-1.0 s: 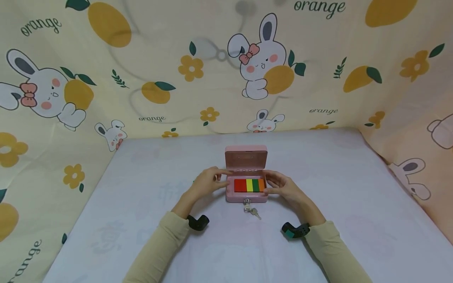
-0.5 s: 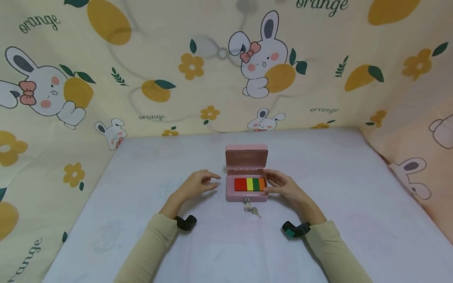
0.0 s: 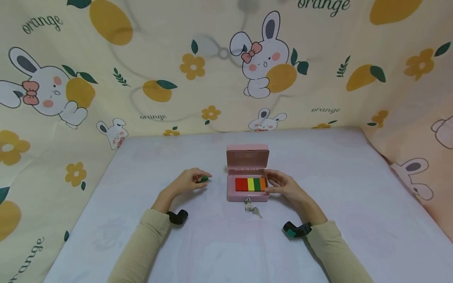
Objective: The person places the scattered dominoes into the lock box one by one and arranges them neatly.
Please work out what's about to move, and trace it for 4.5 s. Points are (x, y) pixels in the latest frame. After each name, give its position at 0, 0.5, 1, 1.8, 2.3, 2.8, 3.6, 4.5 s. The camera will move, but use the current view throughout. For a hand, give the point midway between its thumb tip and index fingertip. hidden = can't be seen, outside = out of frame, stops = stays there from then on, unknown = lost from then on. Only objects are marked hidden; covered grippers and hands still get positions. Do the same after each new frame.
green domino: (204, 179) (201, 180) (201, 179) (204, 179) (204, 178) (204, 177) (207, 175) (215, 179)

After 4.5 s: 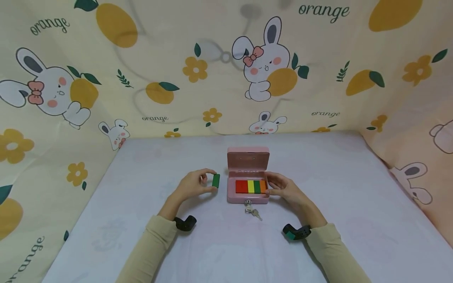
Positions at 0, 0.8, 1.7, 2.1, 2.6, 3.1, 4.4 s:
green domino: (216, 181) (221, 179) (229, 180) (231, 180) (232, 181) (233, 182) (233, 185)
left hand: (221, 182) (226, 181) (234, 181) (236, 182) (238, 182) stops

